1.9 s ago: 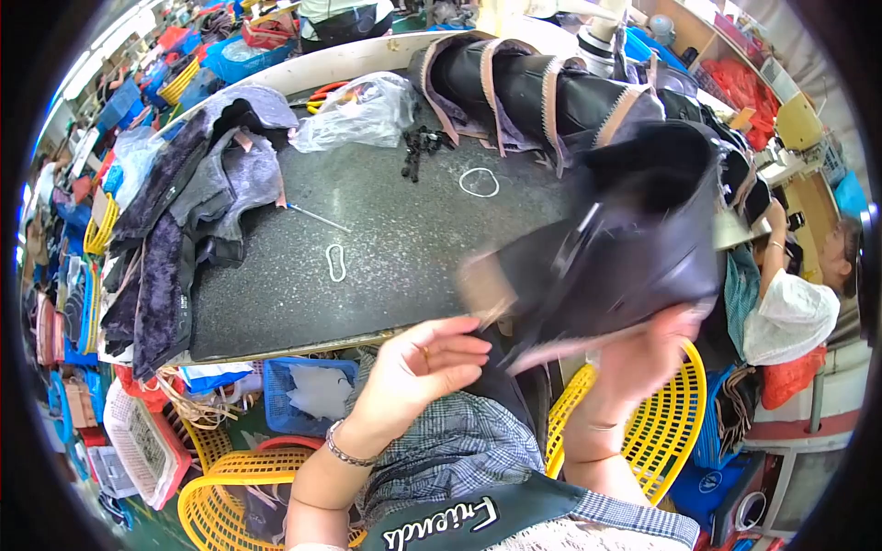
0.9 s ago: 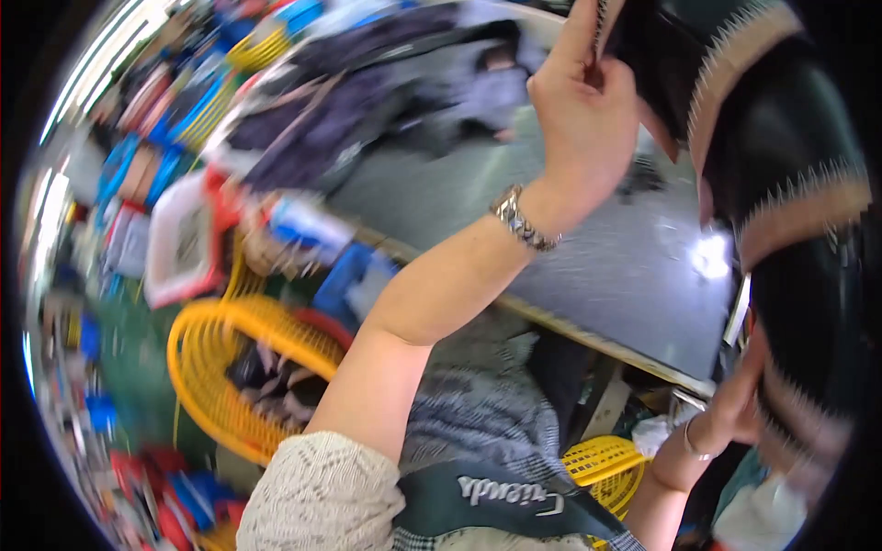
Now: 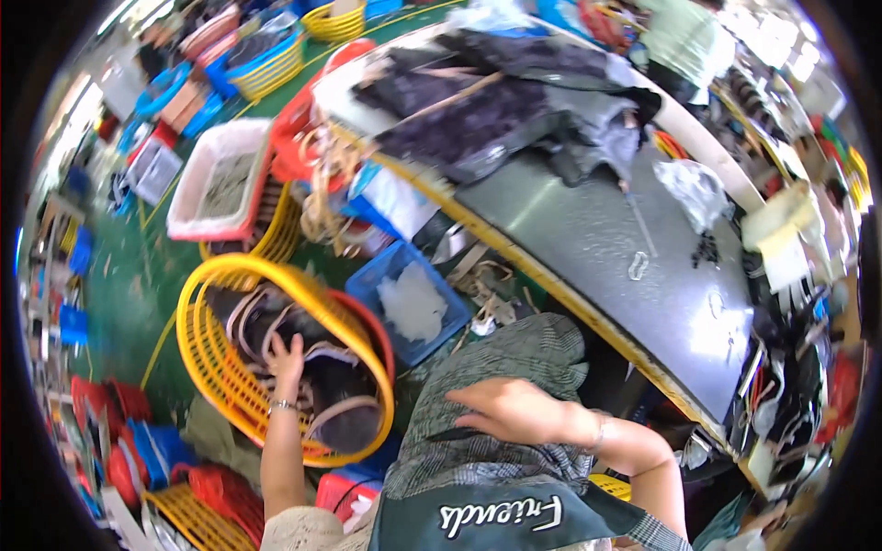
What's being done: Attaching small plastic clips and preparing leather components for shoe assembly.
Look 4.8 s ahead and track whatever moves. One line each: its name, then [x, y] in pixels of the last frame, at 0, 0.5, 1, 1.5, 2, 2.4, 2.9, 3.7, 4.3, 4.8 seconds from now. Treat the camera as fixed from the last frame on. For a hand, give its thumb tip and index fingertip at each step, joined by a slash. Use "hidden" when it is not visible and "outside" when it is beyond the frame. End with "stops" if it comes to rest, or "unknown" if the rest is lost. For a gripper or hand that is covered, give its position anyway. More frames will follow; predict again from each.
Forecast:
stack of nested black boot uppers: [276, 335] [340, 336] stops
thin marking pen with blue tip: [641, 223] [635, 219] [653, 157] [639, 143] [737, 140] [688, 178] [677, 202] [660, 234] [709, 198] [637, 130]
fur-lined black leather boot piece: [496, 124] [515, 117] [557, 107] [555, 107] [610, 92] [564, 209] [567, 216] [575, 195] stops
fur-lined black leather boot piece: hidden hidden [535, 71] [535, 71] [535, 71] [535, 71] [535, 71] [533, 88] [575, 27] [621, 267]
left hand: [302, 334]/[274, 329] [488, 96]/[528, 62] [543, 171]/[563, 159] [537, 176]/[564, 159] [557, 152]/[596, 135] [533, 285]/[560, 257] [526, 291]/[568, 264] [522, 155]/[550, 111] [537, 60]/[553, 46] [544, 156]/[559, 129]
right hand: [463, 426]/[453, 398] [649, 247]/[655, 246] [631, 122]/[623, 136] [599, 125]/[600, 136] [700, 159]/[741, 122] [682, 206]/[660, 188] [610, 231]/[603, 227] [638, 210]/[626, 221] [711, 177]/[683, 185] [597, 99]/[595, 127]

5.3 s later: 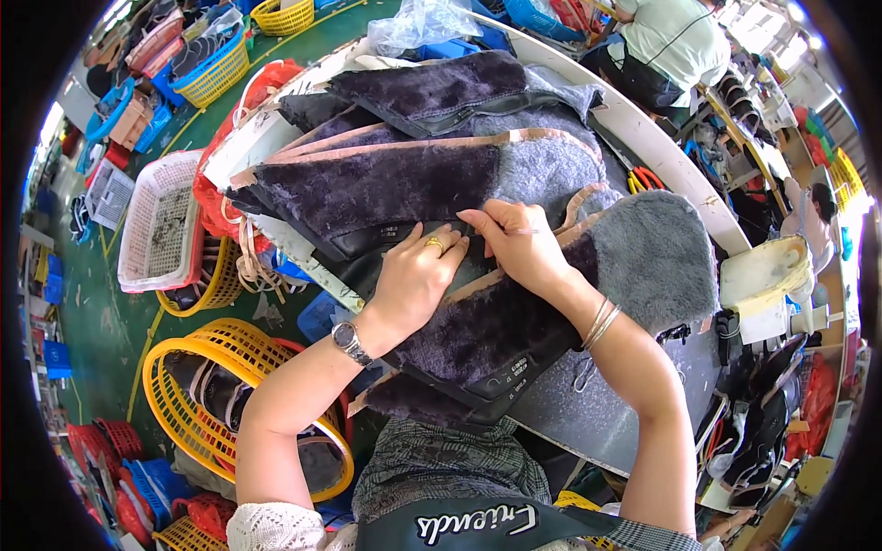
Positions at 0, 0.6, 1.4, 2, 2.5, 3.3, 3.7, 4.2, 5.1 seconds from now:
thin marking pen with blue tip: [513, 231] [578, 128] hidden hidden hidden hidden hidden [457, 145] [457, 131]
fur-lined black leather boot piece: [420, 186] [424, 256] [394, 262] stops
fur-lined black leather boot piece: [441, 94] [441, 94] [468, 73] [480, 311] stops
fur-lined black leather boot piece: hidden [305, 109] [305, 109] [390, 99] [380, 79] [349, 95] [339, 101] [339, 101] [334, 85]
fur-lined black leather boot piece: hidden [360, 149] [360, 149] [360, 149] [360, 149] [360, 149] [360, 149] [368, 150] [375, 110]
left hand: [453, 259]/[464, 240] [496, 327]/[482, 309] [418, 110]/[455, 86] [403, 156]/[377, 100] [364, 120]/[357, 65] [379, 165]/[357, 141] [380, 228]/[359, 130] [364, 198]/[356, 131] [347, 131]/[376, 118]
right hand: [465, 218]/[482, 233] [520, 83]/[521, 122] [555, 48]/[544, 70] [468, 142]/[479, 150] [446, 99]/[446, 122] [380, 90]/[402, 110] [395, 133]/[408, 155] [400, 143]/[409, 158] [406, 118]/[418, 137]

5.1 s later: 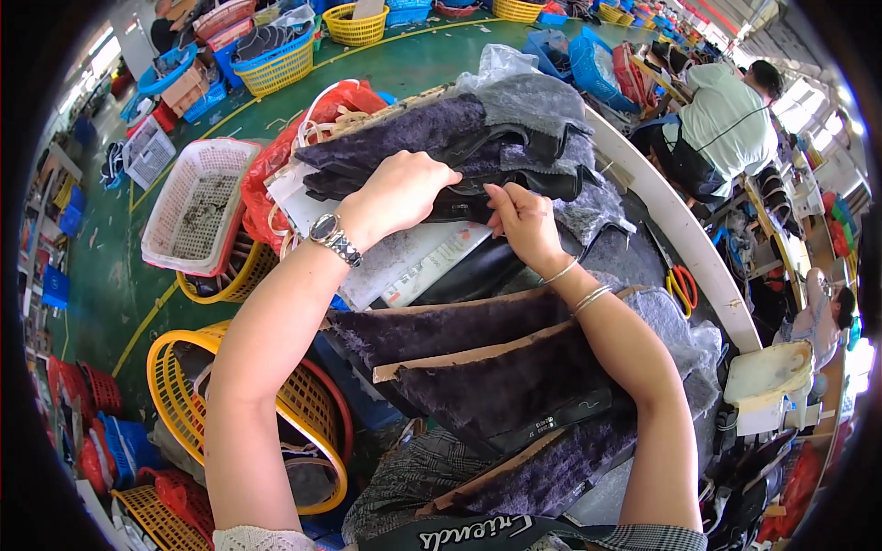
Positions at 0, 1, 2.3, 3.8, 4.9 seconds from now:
fur-lined black leather boot piece: [579, 461] [595, 442] outside outside outside
fur-lined black leather boot piece: [448, 328] [488, 350] [501, 351] [501, 351] hidden
fur-lined black leather boot piece: [510, 383] [552, 371] [547, 386] stops
left hand: [426, 187]/[456, 180] [487, 496]/[537, 501] outside/[542, 550] [537, 544]/[548, 529] outside/[544, 535]
right hand: [487, 189]/[492, 209] [679, 389]/[700, 329] [541, 549]/[535, 535] outside/[565, 545] outside/[568, 550]

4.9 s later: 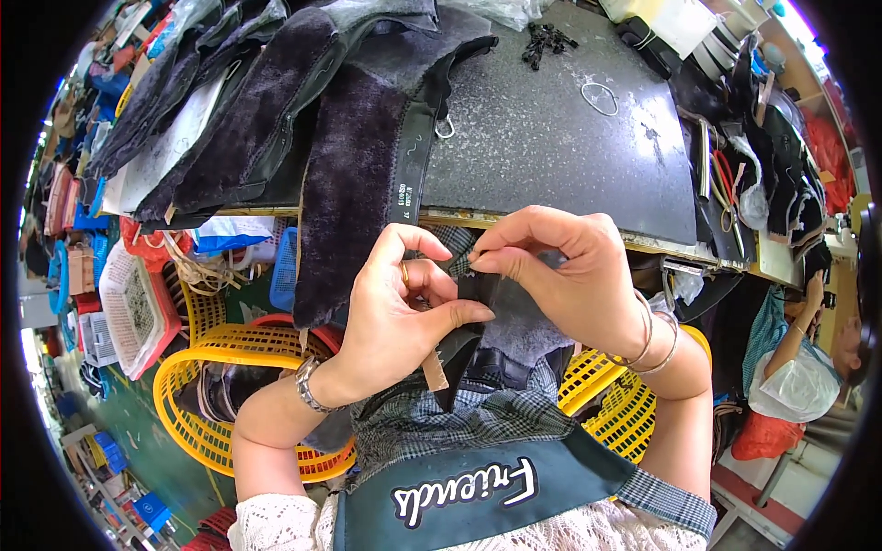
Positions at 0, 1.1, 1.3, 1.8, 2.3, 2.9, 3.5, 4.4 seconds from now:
fur-lined black leather boot piece: [489, 337] [516, 321] [495, 348] [487, 314] [484, 328] [465, 350] [470, 350] [489, 340]
small black zipper slider: [470, 260] [487, 348] hidden hidden hidden hidden [462, 312] hidden
left hand: [482, 310]/[440, 256] [482, 330]/[489, 322] [509, 360]/[514, 356] [466, 316]/[480, 316] [479, 333]/[486, 324] [437, 298]/[446, 291] [452, 312]/[460, 302] [457, 291]/[462, 288]
right hand: [492, 259]/[488, 254] [576, 319]/[565, 305] [494, 291]/[509, 266] [513, 333]/[516, 317] [498, 318]/[496, 305] [474, 315]/[476, 280] [475, 315]/[486, 289] [492, 341]/[485, 316]

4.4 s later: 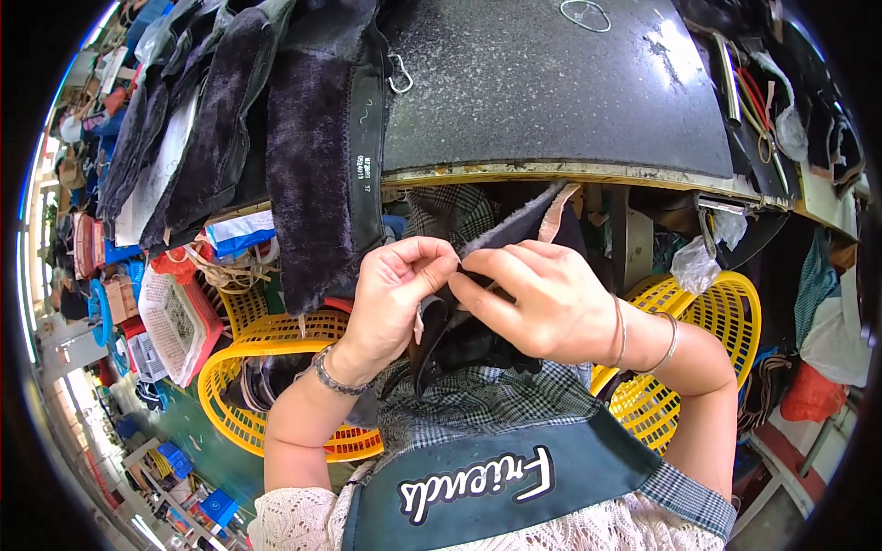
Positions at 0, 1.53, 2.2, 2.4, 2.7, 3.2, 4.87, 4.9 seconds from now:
fur-lined black leather boot piece: [489, 310] [293, 173] [364, 200] [338, 192] [358, 196] [353, 200] hidden outside
small black zipper slider: hidden hidden [514, 39] [468, 79] [471, 107] [473, 138] hidden hidden
left hand: [450, 257]/[456, 253] [407, 180]/[404, 140] [435, 292]/[447, 243] [349, 329]/[442, 186] [428, 249]/[416, 173] [422, 243]/[401, 169] [441, 300]/[390, 189] [435, 311]/[381, 196]
right hand: [492, 311]/[479, 284] [425, 173]/[412, 129] [525, 34]/[543, 19] [485, 97]/[494, 69] [470, 136]/[512, 1] [467, 158]/[520, 34] outside outside

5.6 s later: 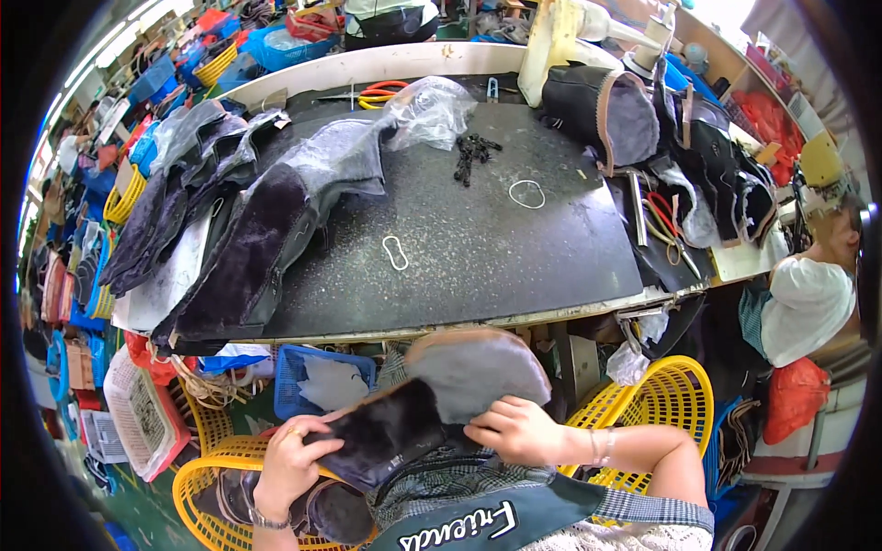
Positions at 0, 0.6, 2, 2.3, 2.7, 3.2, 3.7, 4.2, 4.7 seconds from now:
fur-lined black leather boot piece: [420, 413] [473, 415] [444, 355] [446, 369] [466, 387] [445, 401] [440, 409] [501, 399] [498, 382]
small black zipper slider: hidden hidden [491, 153] [511, 169] [479, 315] [441, 346] [443, 366] hidden hidden
left hand: [314, 453]/[337, 445] [418, 398]/[411, 376] [407, 394]/[423, 388] [408, 399]/[420, 395] [443, 376]/[435, 354] [454, 375]/[419, 331] [452, 379]/[417, 338] [440, 399]/[449, 390] [426, 382]/[429, 387]
right hand: [491, 450]/[471, 431] [441, 394]/[433, 368] [491, 153]/[500, 142] [511, 164]/[512, 163] [484, 298]/[470, 296] [450, 348]/[454, 340] [453, 364]/[459, 359] [461, 414]/[465, 403] [562, 391]/[554, 382]

